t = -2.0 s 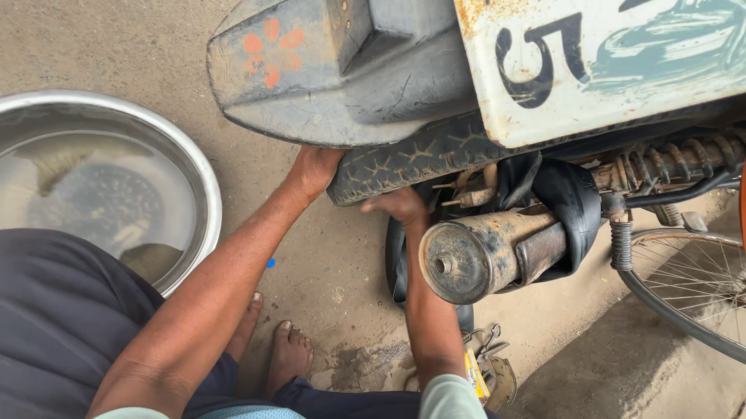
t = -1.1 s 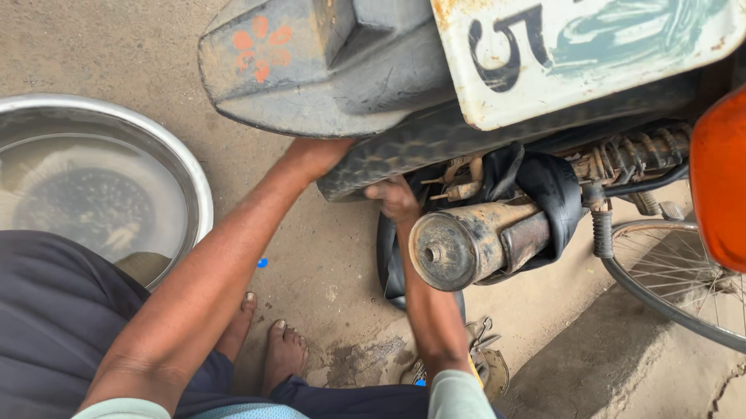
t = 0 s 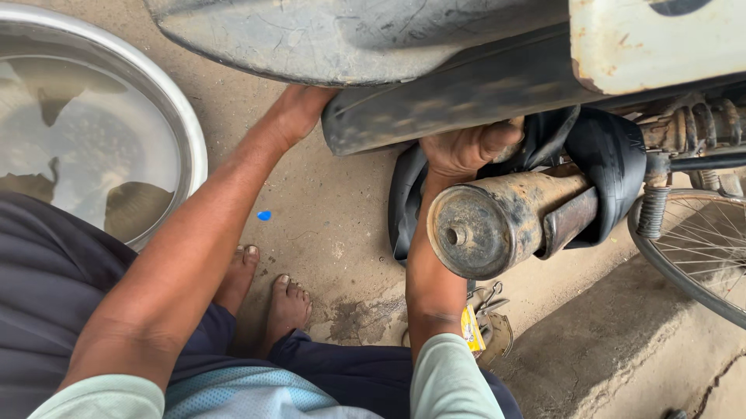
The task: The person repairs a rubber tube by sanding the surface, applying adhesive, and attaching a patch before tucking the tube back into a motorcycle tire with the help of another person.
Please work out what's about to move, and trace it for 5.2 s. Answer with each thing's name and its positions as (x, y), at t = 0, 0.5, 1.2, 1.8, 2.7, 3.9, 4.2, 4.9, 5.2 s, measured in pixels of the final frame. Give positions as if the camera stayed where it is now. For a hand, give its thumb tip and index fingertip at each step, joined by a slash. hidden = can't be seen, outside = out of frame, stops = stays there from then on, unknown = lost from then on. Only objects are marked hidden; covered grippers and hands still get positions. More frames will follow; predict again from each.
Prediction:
black motorcycle tire and wheel: (443, 102) (442, 92) (485, 124) (387, 51) (397, 59) (397, 87) (420, 93) (410, 86) (408, 68)
left hand: (344, 74)/(346, 65) (384, 84)/(366, 63) (488, 65)/(495, 90) (286, 13)/(320, 60) (287, 44)/(295, 39) (313, 58)/(321, 56) (305, 59)/(321, 65) (263, 49)/(295, 51) (278, 52)/(294, 67)
right hand: (386, 157)/(381, 128) (349, 173)/(348, 141) (441, 158)/(444, 127) (344, 112)/(339, 81) (324, 149)/(326, 101) (388, 151)/(371, 100) (352, 163)/(365, 119) (322, 143)/(330, 114) (326, 129)/(343, 87)

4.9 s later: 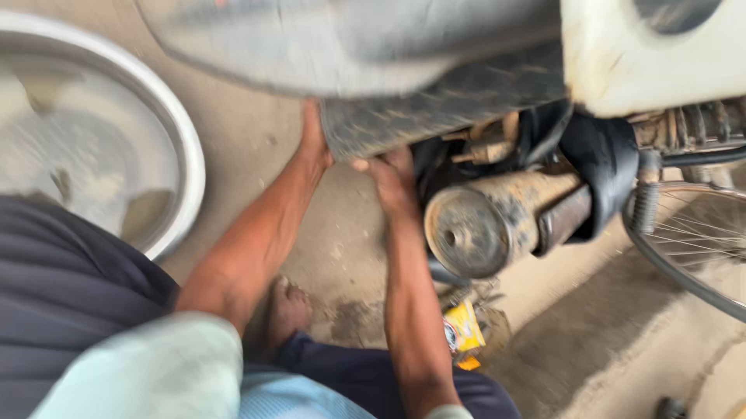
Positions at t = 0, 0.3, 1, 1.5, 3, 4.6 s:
black motorcycle tire and wheel: (443, 107) (430, 78) (397, 127) stops
black rubber inner tube: (600, 157) (600, 157) (452, 224) (424, 216) (436, 239) (462, 366)
left hand: (288, 64)/(316, 65) (303, 67)/(316, 81) outside outside (365, 203)/(345, 162) (366, 158)/(379, 129)
right hand: (347, 157)/(354, 128) (353, 143)/(367, 102) (417, 210)/(427, 215) (358, 202)/(363, 198) (294, 187)/(301, 190) unknown

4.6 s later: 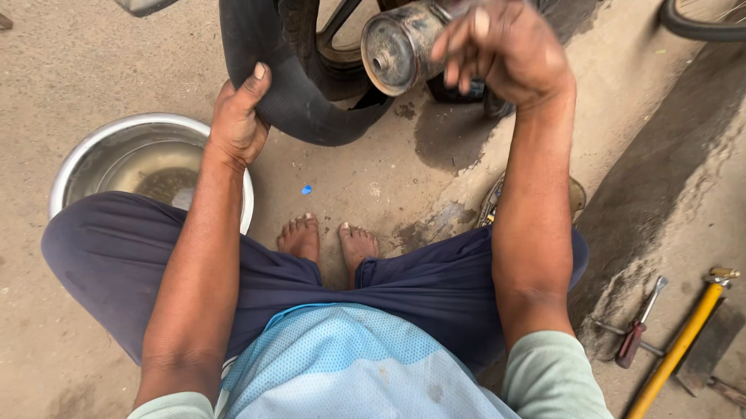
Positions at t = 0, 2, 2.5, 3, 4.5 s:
black motorcycle tire and wheel: (326, 47) (326, 47) (326, 47) (326, 47) outside
black rubber inner tube: (286, 93) (444, 33) (434, 46) outside outside

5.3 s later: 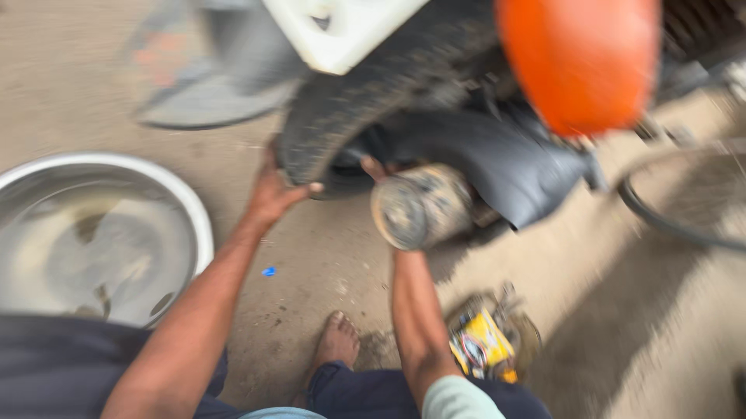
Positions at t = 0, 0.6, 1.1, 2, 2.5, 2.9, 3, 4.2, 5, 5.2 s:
black motorcycle tire and wheel: (373, 93) (360, 92) (385, 82) (347, 104) (350, 105) (355, 119) (376, 131) (361, 121) (370, 113) (359, 110)
black rubber inner tube: (501, 163) (506, 155) (491, 171) (516, 151) (530, 154) (532, 163) (525, 176) (497, 245) (529, 151) (526, 141)
left hand: (324, 192)/(282, 135) (321, 175)/(286, 118) (344, 155)/(302, 98) (315, 167)/(276, 114) (315, 170)/(276, 117) (360, 137)/(305, 74) (393, 115)/(345, 46) (274, 148)/(281, 130) (284, 133)/(308, 133) (279, 138)/(300, 131)
right hand: (384, 158)/(382, 143) (360, 142)/(357, 124) (353, 146)/(345, 133) (343, 141)/(342, 127) (360, 154)/(339, 135) (388, 160)/(362, 148) (397, 175)/(387, 169) (388, 171)/(397, 163) (351, 160)/(356, 153) (352, 162)/(352, 157)

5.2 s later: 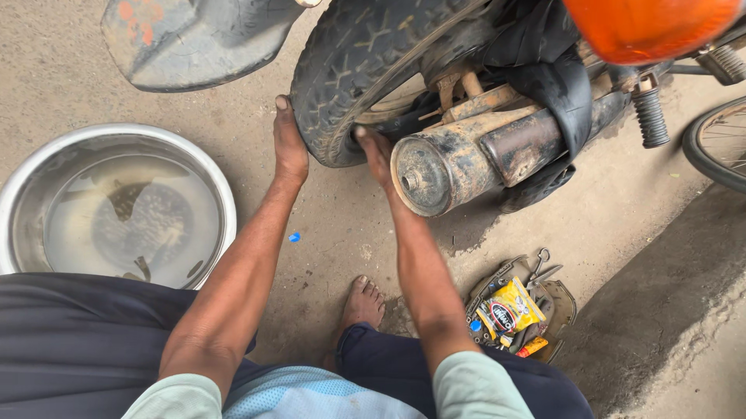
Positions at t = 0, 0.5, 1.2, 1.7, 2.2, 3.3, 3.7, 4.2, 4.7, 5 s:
black motorcycle tire and wheel: (367, 70) (386, 61) (393, 70) (365, 84) (339, 101) outside outside outside (382, 56) (371, 72)
black rubber inner tube: (559, 99) (563, 109) (554, 121) (555, 181) hidden (533, 149) (523, 146) (522, 142) (582, 159) (563, 107)
left hand: (282, 104)/(307, 96) (281, 109)/(314, 109) (281, 105)/(308, 116) (280, 82)/(303, 98) (267, 126)/(296, 118) (252, 152)/(266, 136) (292, 104)/(288, 82) (310, 77)/(300, 56) (294, 72)/(312, 66) (284, 107)/(309, 95)
right hand: (365, 129)/(365, 123) (376, 140)/(382, 120) (360, 145)/(359, 147) (413, 164)/(410, 157) (421, 160)/(416, 154) (448, 145)/(442, 142) (438, 144)/(433, 142) (436, 135)/(433, 133) (411, 151)/(411, 149) (391, 135)/(393, 132)

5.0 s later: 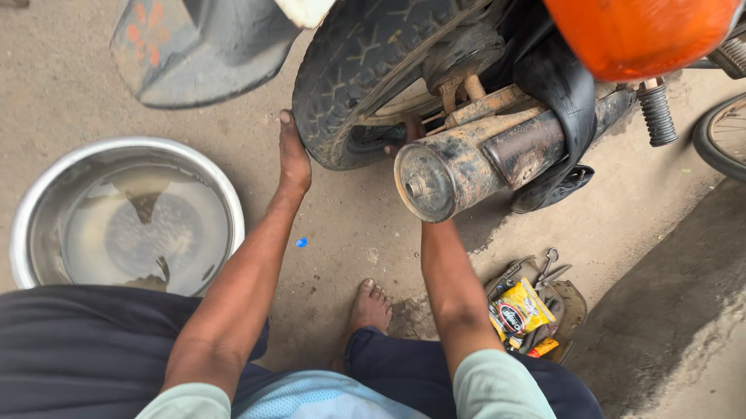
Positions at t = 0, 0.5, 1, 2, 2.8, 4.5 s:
black motorcycle tire and wheel: (367, 76) (378, 67) (372, 68) (385, 72) (375, 77) (355, 52)
black rubber inner tube: (565, 99) (561, 95) (549, 101) (561, 89) (550, 93) (506, 143)
left hand: (282, 116)/(308, 102) (282, 107)/(306, 107) (299, 144)/(292, 103) (283, 111)/(315, 108) (280, 112)/(303, 108) (253, 88)/(254, 46)
right hand: (392, 136)/(394, 133) (360, 141)/(363, 149) (361, 132)/(359, 131) (367, 164)/(381, 112) (356, 145)/(354, 130) (517, 207)/(504, 177)

